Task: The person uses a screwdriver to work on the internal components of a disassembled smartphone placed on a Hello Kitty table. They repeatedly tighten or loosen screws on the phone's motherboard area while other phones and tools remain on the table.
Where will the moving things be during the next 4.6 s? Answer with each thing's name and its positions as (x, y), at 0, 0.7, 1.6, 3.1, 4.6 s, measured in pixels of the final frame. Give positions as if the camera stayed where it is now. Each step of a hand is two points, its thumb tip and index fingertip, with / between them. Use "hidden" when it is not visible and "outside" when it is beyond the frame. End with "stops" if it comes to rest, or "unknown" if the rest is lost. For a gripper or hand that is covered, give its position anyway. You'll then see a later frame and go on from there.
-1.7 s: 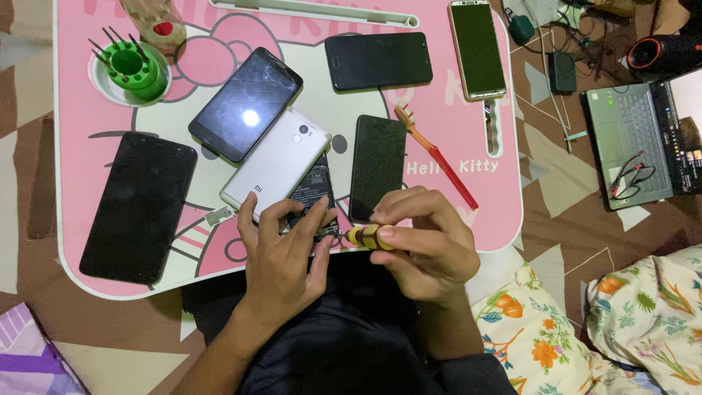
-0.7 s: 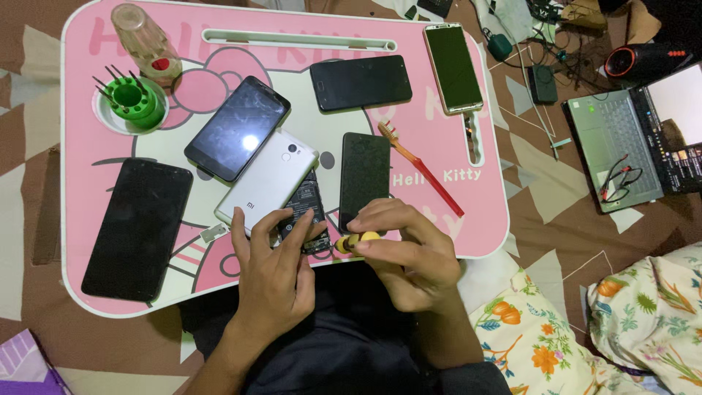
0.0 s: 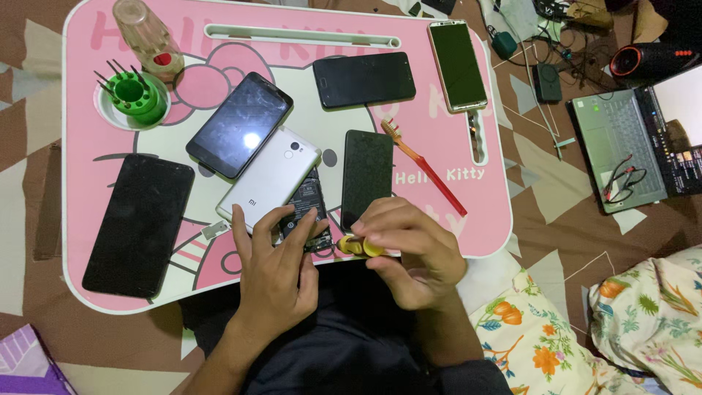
left hand: (309, 258)/(311, 208) (310, 259)/(313, 207) (342, 255)/(346, 233) (337, 250)/(348, 229) (342, 252)/(346, 223)
right hand: (363, 265)/(371, 236) (359, 285)/(361, 246) (340, 280)/(355, 240) (354, 260)/(358, 236) (354, 253)/(356, 225)

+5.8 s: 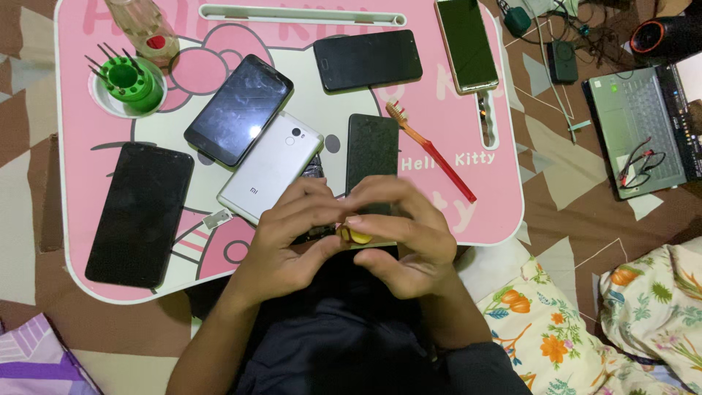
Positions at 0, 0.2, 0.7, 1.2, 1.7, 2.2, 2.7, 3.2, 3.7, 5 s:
yellow and brown screwdriver: (353, 233) (355, 229) (354, 236) (343, 228) (347, 226) (344, 225) (345, 229) (353, 230) (361, 229) (374, 226)
left hand: (349, 244)/(349, 216) (349, 242)/(349, 211) (340, 242)/(349, 217) (345, 246)/(339, 219) (337, 238)/(342, 213) (336, 238)/(341, 211) (326, 249)/(335, 216) (330, 244)/(340, 207) stops
right hand: (354, 255)/(354, 219) (350, 243)/(351, 208) (349, 250)/(356, 214) (339, 242)/(342, 210) (345, 245)/(352, 210) (345, 241)/(350, 211) (351, 236)/(362, 196) (342, 239)/(358, 208) (352, 234)/(369, 205) (364, 231)/(397, 205)

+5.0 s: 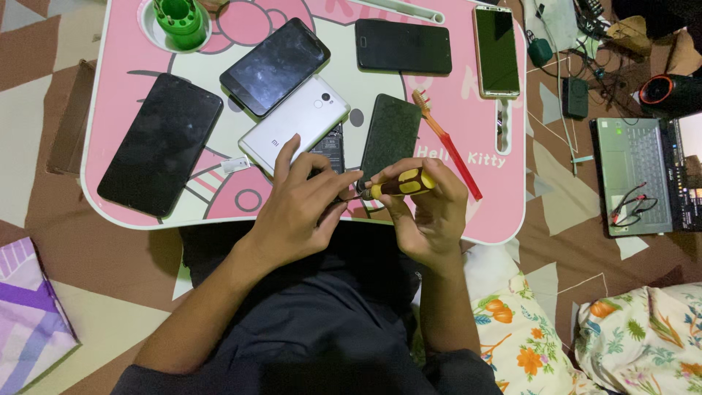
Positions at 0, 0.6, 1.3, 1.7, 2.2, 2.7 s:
yellow and brown screwdriver: (395, 185) (402, 188) (445, 181) (466, 182) (465, 179) (444, 175)
left hand: (345, 210)/(359, 172) (346, 207)/(357, 173) (363, 193)/(375, 167) (378, 178)/(392, 150) (370, 178)/(385, 151) (367, 189)/(374, 163)
right hand: (381, 196)/(426, 160) (385, 197)/(439, 160) (438, 187)/(504, 161) (462, 184)/(525, 164) (463, 180)/(529, 158) (438, 172)/(510, 148)

